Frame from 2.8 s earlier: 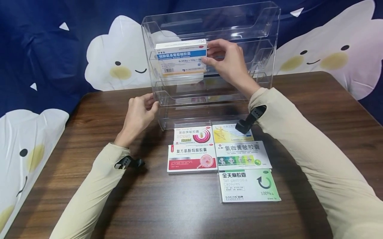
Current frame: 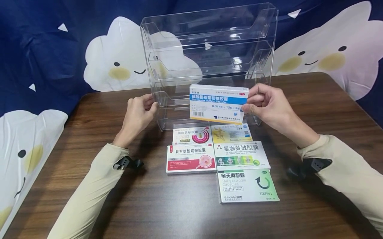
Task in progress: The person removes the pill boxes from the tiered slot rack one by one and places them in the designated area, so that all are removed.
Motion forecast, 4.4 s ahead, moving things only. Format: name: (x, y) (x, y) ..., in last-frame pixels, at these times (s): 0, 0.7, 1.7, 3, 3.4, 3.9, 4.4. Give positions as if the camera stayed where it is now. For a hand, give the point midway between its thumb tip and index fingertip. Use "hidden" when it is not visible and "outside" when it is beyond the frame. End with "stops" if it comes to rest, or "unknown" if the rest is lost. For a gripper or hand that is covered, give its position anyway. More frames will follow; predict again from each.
blue and white pill box with orange stripe: (218, 104) (216, 119) (212, 130) (204, 147) (199, 170) (193, 191) (191, 194)
right hand: (248, 105) (245, 118) (240, 128) (232, 141) (226, 161) (216, 179) (212, 186)

